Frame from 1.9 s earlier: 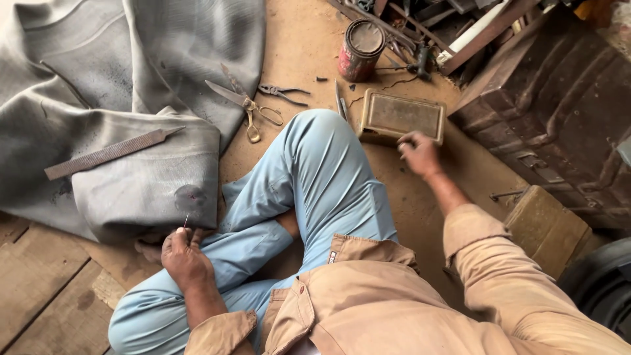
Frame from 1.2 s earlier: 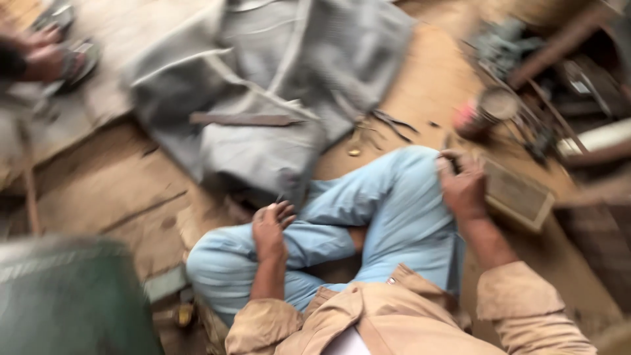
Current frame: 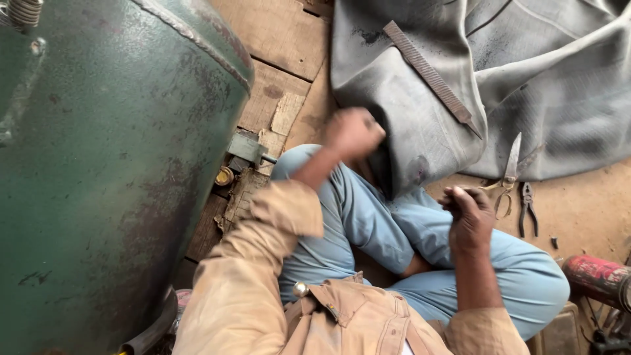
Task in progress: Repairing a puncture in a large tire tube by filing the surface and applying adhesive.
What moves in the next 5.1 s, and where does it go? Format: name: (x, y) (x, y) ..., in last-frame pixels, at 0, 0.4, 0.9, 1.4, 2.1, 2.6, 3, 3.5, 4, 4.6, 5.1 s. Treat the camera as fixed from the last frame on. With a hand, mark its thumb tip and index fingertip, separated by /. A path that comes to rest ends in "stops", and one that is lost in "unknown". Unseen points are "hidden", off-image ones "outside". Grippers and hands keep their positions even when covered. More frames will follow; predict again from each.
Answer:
yellowish hinged plastic box: (559, 333) (559, 333) (559, 333) (559, 333) (559, 333) (559, 333) outside outside outside (550, 350) outside
left hand: (385, 132)/(375, 132) (286, 84)/(285, 89) (284, 111)/(287, 105) (234, 195)/(226, 187) (329, 170)/(325, 160) (482, 242)/(486, 229) (598, 338)/(624, 333) (560, 347)/(569, 342) (548, 329)/(577, 339) (557, 319)/(576, 313) (562, 349)/(561, 343)
right hand: (460, 191)/(458, 189) (465, 191)/(464, 189) (458, 181)/(456, 179) (452, 179)/(453, 178) (470, 205)/(467, 206) outside outside outside outside (514, 339)/(517, 339) (547, 351)/(548, 349)

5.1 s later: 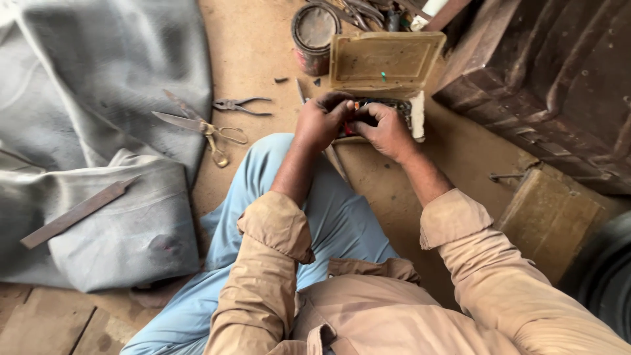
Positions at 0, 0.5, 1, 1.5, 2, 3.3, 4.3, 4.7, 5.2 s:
gray rubber tire tube: (104, 163) (104, 163) (104, 163) (104, 163) (104, 163) (104, 163) (104, 163) (132, 186) (133, 201)
red adhesive can: (315, 38) (315, 38) (315, 38) (315, 38) (315, 38) (315, 38) (298, 38) (209, 164) (215, 174)
yellowish hinged plastic box: (380, 102) (380, 102) (380, 102) (380, 102) (380, 102) (373, 110) (379, 83) stops
small pink and white tube: (352, 106) (331, 106) (329, 103) (330, 102) (330, 104) hidden hidden hidden hidden
left hand: (352, 108)/(351, 97) (317, 94)/(318, 82) (322, 100)/(321, 84) (323, 99)/(322, 85) (323, 100)/(318, 84) (305, 75)/(297, 78) (154, 298)/(144, 298) (161, 266)/(176, 248) (158, 265)/(177, 242)
right hand: (354, 124)/(354, 118) (359, 122)/(363, 99) (361, 120)/(362, 118) (358, 118)/(362, 119) (357, 116)/(361, 118) (343, 139)/(339, 87) (278, 41)/outside (205, 170)/(173, 120) (211, 193)/(184, 152)

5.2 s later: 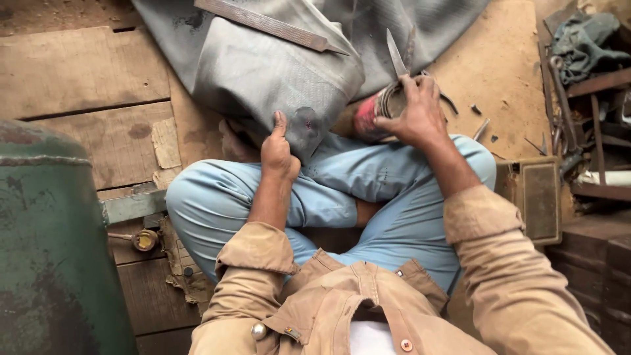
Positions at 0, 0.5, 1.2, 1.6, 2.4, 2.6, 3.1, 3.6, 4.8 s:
gray rubber tire tube: (286, 44) (289, 51) (286, 43) (279, 39) (278, 33) (294, 20) outside (294, 19) (283, 27)
long flat metal file: (266, 24) (266, 24) (266, 24) (259, 10) (301, 69) (342, 93) (361, 174) (339, 154) (321, 89)
red adhesive can: (381, 112) (364, 108) (395, 102) (418, 98) stops
brass-handled scissors: (402, 71) (402, 71) (414, 62) (428, 62) stops
left hand: (275, 112)/(293, 114) (266, 113)/(284, 107) (268, 109)/(287, 109) (271, 112)/(291, 114) (268, 96)/(285, 95) (272, 98)/(291, 93) (273, 77)/(287, 75) (244, 108)/(259, 103) (286, 105)/(298, 101)
right hand: (375, 122)/(400, 78) (360, 128)/(373, 79) (379, 99)/(402, 52) (307, 47)/(313, 30) (346, 141)/(345, 125) (349, 165)/(345, 155) (373, 204)/(364, 214) (363, 195)/(355, 205) (350, 144)/(347, 130)

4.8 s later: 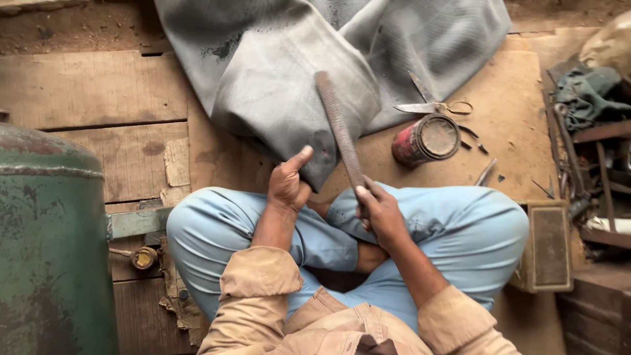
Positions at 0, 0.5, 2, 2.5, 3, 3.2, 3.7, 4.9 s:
long flat metal file: (341, 133) (350, 184) (306, 84) (320, 113) (337, 157) (325, 88) (329, 125) (323, 125)
left hand: (304, 145)/(316, 141) (311, 160)/(310, 160) (313, 158)/(312, 156) (312, 156)/(311, 155) (312, 154)/(312, 153) (312, 152)/(313, 151) (303, 134)/(319, 130) (296, 134)/(310, 128)
right hand: (365, 187)/(361, 172) (376, 230)/(377, 207) (337, 141)/(341, 121) (345, 173)/(349, 152) (359, 203)/(361, 183) (341, 144)/(345, 126) (348, 180)/(352, 162) (346, 177)/(348, 160)

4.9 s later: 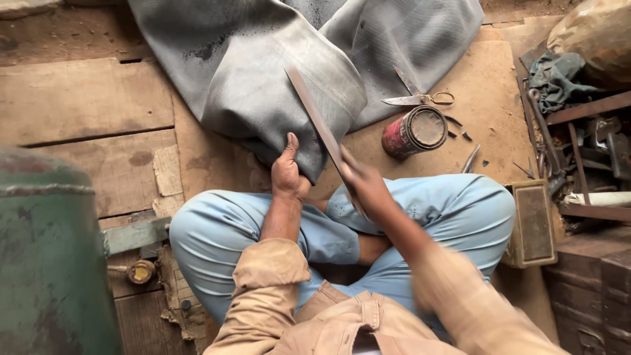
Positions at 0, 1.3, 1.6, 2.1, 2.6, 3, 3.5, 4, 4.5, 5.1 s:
long flat metal file: (318, 123) (311, 99) (336, 145) (312, 94) (293, 98) (330, 158) (333, 162) (317, 117) (297, 87) (294, 84)
left hand: (291, 134)/(304, 128) (293, 137)/(308, 130) (310, 153)/(312, 151) (310, 156)/(310, 153) stops
right hand: (345, 171)/(343, 156) (337, 147)/(335, 131) (366, 185)/(363, 166) (341, 144)/(341, 127) (326, 155)/(327, 133) (356, 205)/(355, 187) (361, 199)/(359, 179) (346, 165)/(348, 142) (326, 143)/(328, 122) (327, 142)/(329, 121)

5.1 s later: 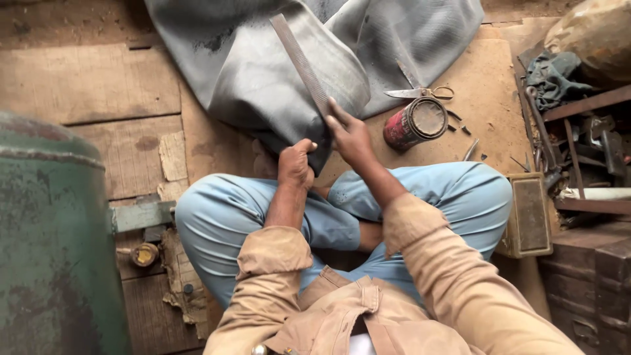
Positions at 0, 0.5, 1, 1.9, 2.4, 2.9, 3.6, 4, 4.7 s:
gray rubber tire tube: (296, 59) (302, 59) (297, 53) (302, 43) (307, 42) (308, 50) (352, 60) stops
long flat metal file: (302, 68) (304, 88) (323, 126) (319, 90) (301, 80) (314, 112) (353, 115) (375, 97) (362, 94)
left hand: (315, 144)/(316, 143) (315, 143)/(315, 143) (314, 142)/(315, 141) (317, 145)/(317, 145) (317, 141)/(318, 139) (316, 140)/(319, 139) (204, 122)/(180, 102) (284, 146)/(267, 128) (301, 158)/(283, 142)
right hand: (333, 128)/(335, 107) (333, 147)/(336, 125) (351, 177)/(353, 156) (348, 144)/(349, 122) (333, 135)/(334, 113) (347, 167)/(348, 146) (365, 150)/(365, 165) (381, 136)/(377, 156) (376, 135)/(368, 153)

